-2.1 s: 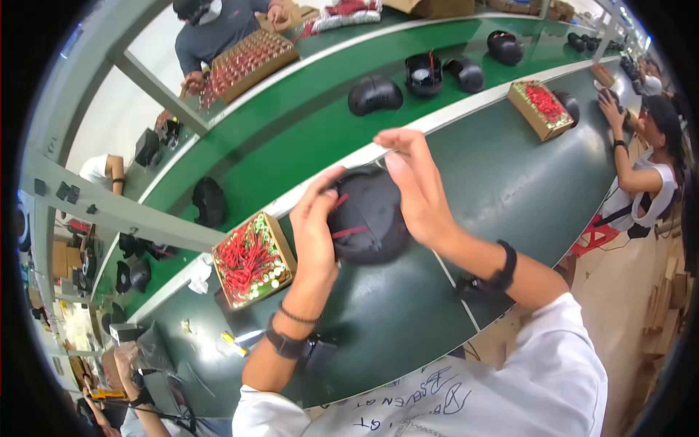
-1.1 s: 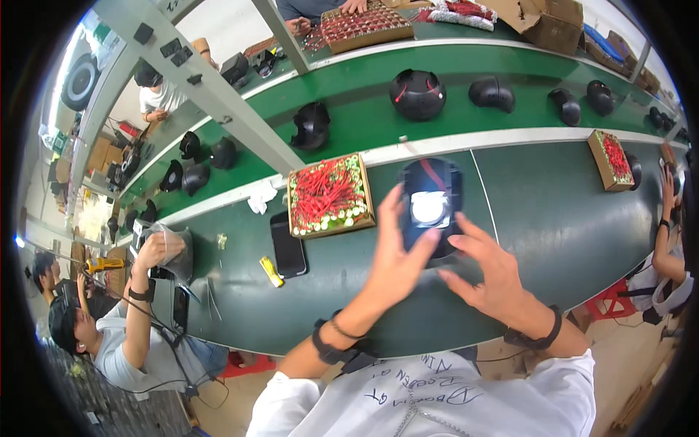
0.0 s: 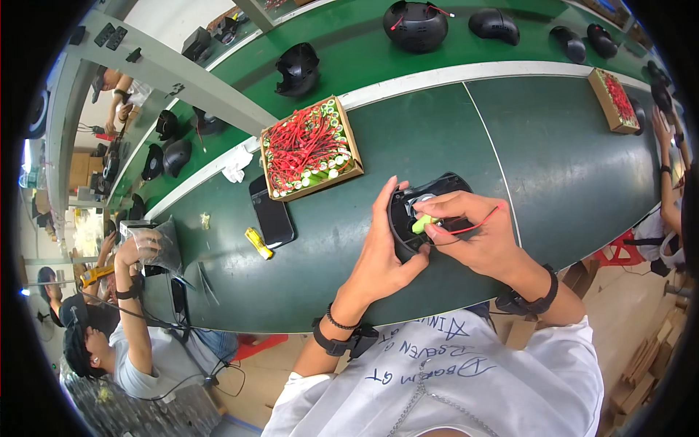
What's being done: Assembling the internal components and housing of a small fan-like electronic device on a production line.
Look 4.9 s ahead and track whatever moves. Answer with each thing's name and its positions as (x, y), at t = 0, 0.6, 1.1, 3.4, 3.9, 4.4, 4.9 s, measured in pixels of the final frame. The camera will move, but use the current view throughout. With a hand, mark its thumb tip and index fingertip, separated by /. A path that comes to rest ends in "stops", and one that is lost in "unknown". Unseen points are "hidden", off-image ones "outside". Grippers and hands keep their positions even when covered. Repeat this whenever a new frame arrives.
black half shell with speaker: (428, 213) (427, 213) (480, 118) (531, 17) stops
black half shell with speaker: (209, 119) (209, 119) (209, 119) (209, 119) (238, 73) (370, 223) (366, 233)
green battery with red lead: (422, 224) (411, 230) (458, 106) hidden hidden hidden hidden
left hand: (423, 249)/(392, 175) (418, 247)/(393, 174) (452, 209)/(416, 125) (384, 117)/(386, 96) (265, 76)/(262, 75) (367, 262)/(379, 242) (378, 262)/(385, 250)
right hand: (430, 230)/(428, 207) (424, 260)/(411, 221) (503, 141)/(506, 96) (670, 249)/(657, 271) (464, 87)/(450, 93) (332, 94)/(326, 89) (351, 134)/(305, 98)

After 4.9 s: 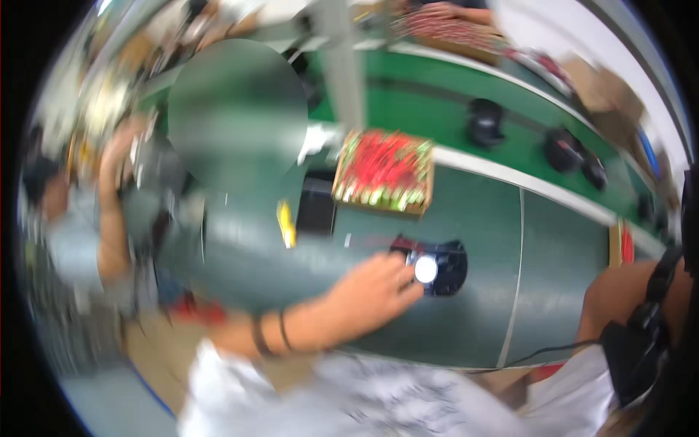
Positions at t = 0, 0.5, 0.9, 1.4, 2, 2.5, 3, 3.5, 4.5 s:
black half shell with speaker: (428, 268) (447, 279) (437, 269) (442, 283) (439, 278) (474, 270) (499, 246) (497, 236) (499, 231)
green battery with red lead: hidden hidden hidden hidden (402, 199) (529, 163) (544, 214) (489, 239) (474, 253)
left hand: (405, 298)/(420, 290) (419, 305)/(428, 297) (406, 296)/(422, 286) (399, 305)/(423, 295) (396, 302)/(420, 290) (425, 282)/(453, 274) (452, 250)/(462, 198) (467, 265)/(470, 200) (463, 271)/(477, 207)
right hand: (563, 198)/(549, 157) (616, 211)/(620, 166) (533, 86)/(524, 36) (415, 210)/(409, 201) (410, 209)/(422, 193) (539, 146)/(546, 176) (554, 217)/(554, 196) (493, 246)/(500, 225) (477, 267)/(485, 256)

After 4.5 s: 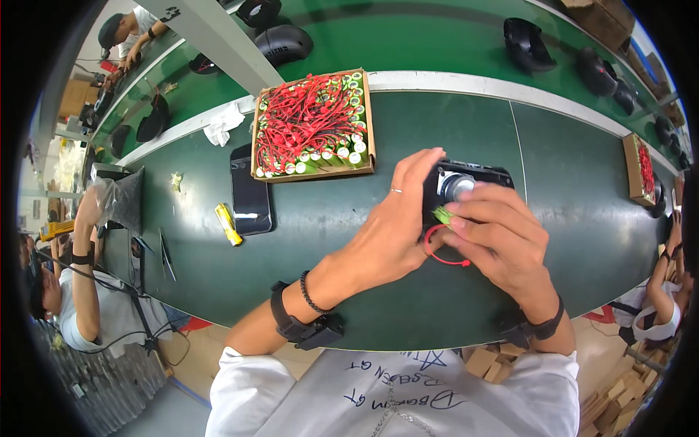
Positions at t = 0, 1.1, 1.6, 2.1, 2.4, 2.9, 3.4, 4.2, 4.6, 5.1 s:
black half shell with speaker: (464, 191) (441, 193) (443, 192) (446, 190) (452, 187) (459, 183) (453, 158) (443, 144) (444, 156) (456, 194)
black housing cover shell: (528, 46) (528, 46) (528, 46) (528, 46) (528, 46) (528, 46) (528, 46) (528, 46) (528, 46) (591, 73)
green battery with red lead: (443, 215) (417, 196) (421, 192) (424, 187) (430, 188) (440, 185) (437, 171) (428, 163) (413, 127) (465, 163)
left hand: (440, 233)/(437, 149) (401, 205)/(397, 190) (420, 216)/(414, 211) (417, 221)/(412, 214) (417, 234)/(424, 217) (443, 199)/(440, 131) (443, 180)/(410, 110) (445, 173)/(380, 109) (408, 138)/(400, 122) (459, 169)/(446, 136)
right hand: (452, 231)/(458, 218) (444, 223)/(448, 150) (444, 220)/(455, 152) (444, 216)/(459, 155) (437, 208)/(462, 153) (446, 219)/(483, 140) (487, 190)/(490, 174) (465, 191)/(461, 193) (432, 229)/(437, 222) (573, 87)/(594, 77)

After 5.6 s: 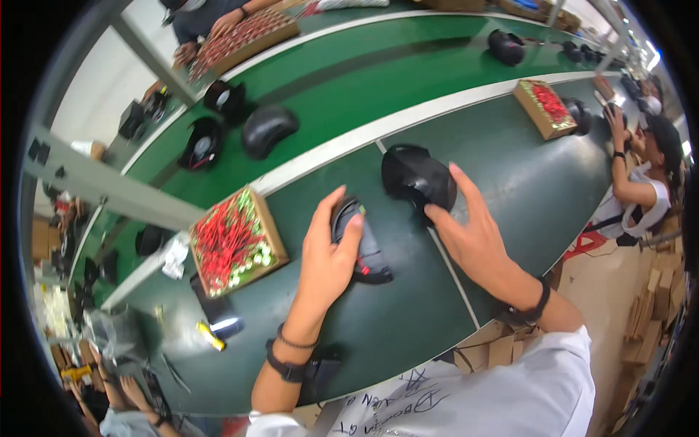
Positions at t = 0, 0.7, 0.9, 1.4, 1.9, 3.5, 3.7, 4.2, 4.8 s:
black half shell with speaker: (360, 243) (354, 238) (356, 232) (354, 222) (351, 216) (379, 60) stops
black housing cover shell: (418, 180) (390, 233) (388, 226) (374, 209) (385, 209) (405, 51) stops
black half shell with speaker: (224, 99) (224, 99) (224, 99) (224, 99) (224, 99) (244, 75) (272, 156) (316, 324) (312, 315)
black half shell with speaker: (202, 144) (202, 144) (202, 144) (202, 144) (202, 144) (226, 148) (200, 167) stops
green battery with red lead: hidden hidden hidden hidden hidden hidden hidden (247, 273) (233, 254)
left hand: (355, 219)/(342, 193) (361, 224)/(361, 189) (364, 226)/(366, 194) (359, 227)/(368, 199) (357, 223)/(364, 195) (256, 161)/(210, 160) (273, 204)/(243, 170) (295, 319)/(295, 295) (342, 331)/(277, 295)
right hand: (435, 217)/(438, 207) (393, 212)/(377, 186) (403, 206)/(379, 191) (408, 219)/(386, 199) (384, 274)/(395, 183) (279, 94)/(273, 80) (314, 198)/(315, 184) (277, 265)/(268, 251) (253, 233)/(252, 215)

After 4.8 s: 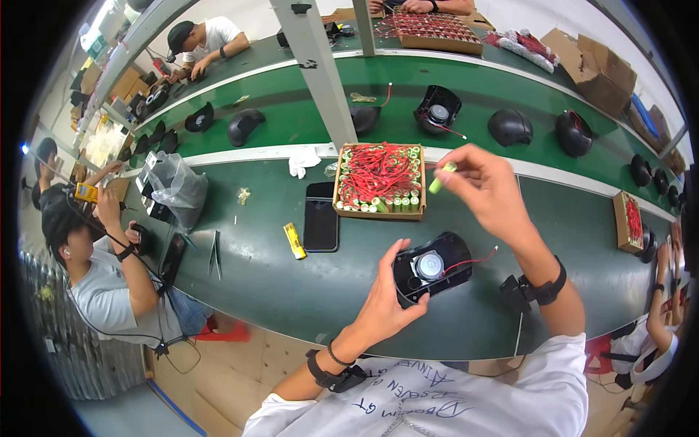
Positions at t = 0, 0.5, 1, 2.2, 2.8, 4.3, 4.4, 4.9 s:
black half shell with speaker: (431, 267) (476, 250) (480, 249) (498, 112) (557, 129) stops
black half shell with speaker: (438, 111) (438, 111) (438, 111) (465, 136) (438, 260) (455, 268) (458, 267) (400, 114)
black half shell with speaker: (364, 118) (364, 118) (364, 118) (364, 118) (364, 118) (364, 118) (364, 118) (436, 126)
green battery with red lead: (441, 178) (490, 254) (471, 269) (493, 99) (556, 114) stops
green battery with red lead: hidden hidden hidden hidden (415, 199) (441, 283) (445, 285) (396, 122)
left hand: (425, 299)/(399, 239) (453, 285)/(443, 220) (451, 294)/(451, 223) (448, 143)/(442, 139) (392, 262)/(385, 232) (446, 300)/(430, 233) (447, 299)/(432, 234) (409, 143)/(350, 108)
right hand: (441, 177)/(443, 166) (472, 263)/(479, 246) (455, 289)/(461, 271) (521, 130)/(534, 135) (422, 204)/(427, 194) (450, 302)/(449, 279) (454, 295)/(453, 272) (450, 121)/(460, 113)

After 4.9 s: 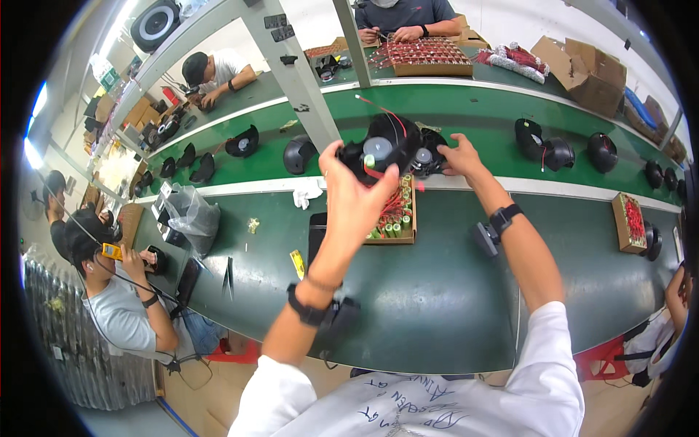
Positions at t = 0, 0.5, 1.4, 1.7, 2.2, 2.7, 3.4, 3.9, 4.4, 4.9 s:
black half shell with speaker: (379, 150) (398, 134) (395, 147) stops
black half shell with speaker: (426, 153) (465, 226) (406, 282) (396, 281) (401, 284) (442, 273) (445, 272) (453, 274) (445, 272) (438, 274)
green battery with red lead: (369, 161) (389, 134) (380, 158) stops
green battery with red lead: hidden hidden (404, 219) (402, 224) (401, 225) (446, 232) (451, 274) (438, 287) (428, 280) (422, 277)
left hand: (392, 175)/(338, 146) (411, 154)/(360, 132) (383, 310)/(350, 264) (414, 319)/(363, 274) (404, 318)/(366, 266) (428, 302)/(412, 243) (432, 305)/(428, 240) (434, 305)/(434, 241) (425, 304)/(431, 241) (417, 308)/(407, 272)
right hand: (438, 147)/(448, 137) (489, 219)/(490, 192) (409, 224)/(410, 215) (406, 223)/(405, 213) (407, 225)/(408, 214) (456, 232)/(455, 211) (456, 274)/(461, 257) (443, 296)/(447, 288) (445, 308)/(438, 273) (446, 300)/(442, 242)

